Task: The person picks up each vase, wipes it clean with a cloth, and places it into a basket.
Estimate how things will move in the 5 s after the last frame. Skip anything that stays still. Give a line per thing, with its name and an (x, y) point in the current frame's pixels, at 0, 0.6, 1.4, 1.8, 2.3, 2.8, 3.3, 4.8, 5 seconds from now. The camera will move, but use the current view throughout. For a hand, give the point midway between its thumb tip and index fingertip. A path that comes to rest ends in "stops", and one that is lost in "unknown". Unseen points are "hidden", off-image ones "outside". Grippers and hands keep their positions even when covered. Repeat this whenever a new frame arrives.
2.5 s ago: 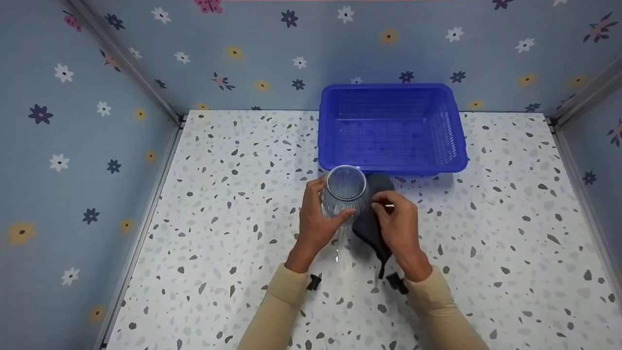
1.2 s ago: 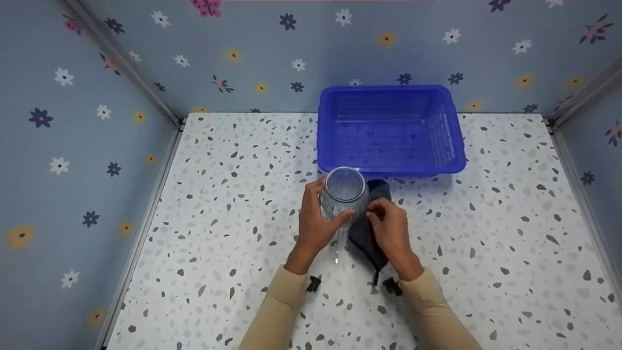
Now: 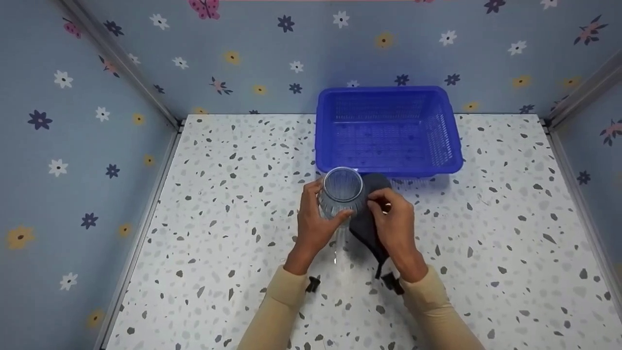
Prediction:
right hand: (362, 195) (363, 195) (363, 194) (359, 192) (360, 191) (360, 204) (357, 208) (362, 195) (362, 201)

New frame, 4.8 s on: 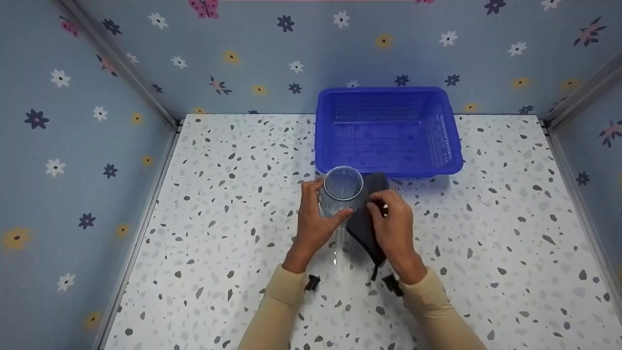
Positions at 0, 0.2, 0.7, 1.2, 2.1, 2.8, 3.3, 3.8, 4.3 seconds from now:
dark gray cloth: (365, 222) (365, 227) (362, 235) (365, 228) (364, 224) (360, 236) (364, 226) (363, 220) (362, 234)
right hand: (362, 195) (362, 202) (356, 211) (361, 201) (360, 199) (354, 212) (360, 199) (358, 193) (357, 208)

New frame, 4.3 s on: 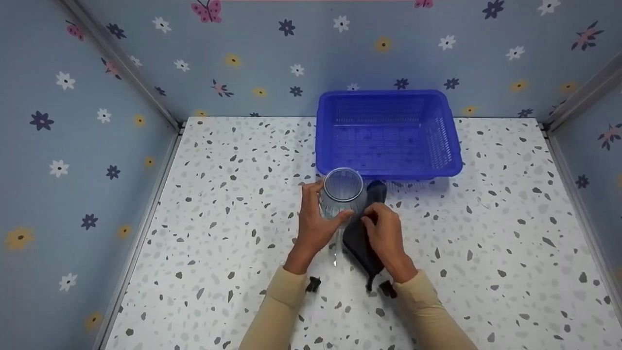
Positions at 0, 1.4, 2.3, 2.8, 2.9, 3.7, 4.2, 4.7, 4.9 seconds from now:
dark gray cloth: (362, 235) (364, 219) (362, 235) (360, 237) (362, 235) (364, 218) (364, 225) (361, 235) (360, 237)
right hand: (357, 210) (357, 193) (357, 210) (355, 212) (356, 210) (357, 192) (360, 202) (356, 212) (354, 214)

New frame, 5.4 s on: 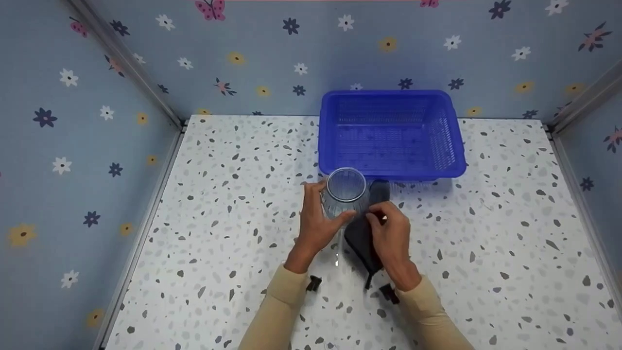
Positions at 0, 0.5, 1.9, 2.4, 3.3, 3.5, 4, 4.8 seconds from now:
clear ribbed glass vase: (346, 197) (345, 197) (347, 198) (346, 197) (346, 196) (345, 196) (339, 191) (352, 136)
dark gray cloth: (364, 232) (365, 224) hidden (405, 247) (407, 233) stops
left hand: (335, 190) (336, 190) (337, 192) (337, 191) (338, 194) (337, 194) (332, 188) (344, 133)

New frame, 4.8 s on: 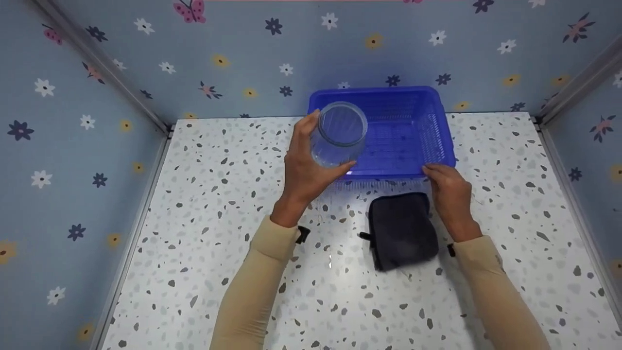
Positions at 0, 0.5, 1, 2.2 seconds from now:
clear ribbed glass vase: (339, 137) (362, 123) (371, 131) (359, 152)
left hand: (331, 135) (353, 121) (365, 128) (381, 145)

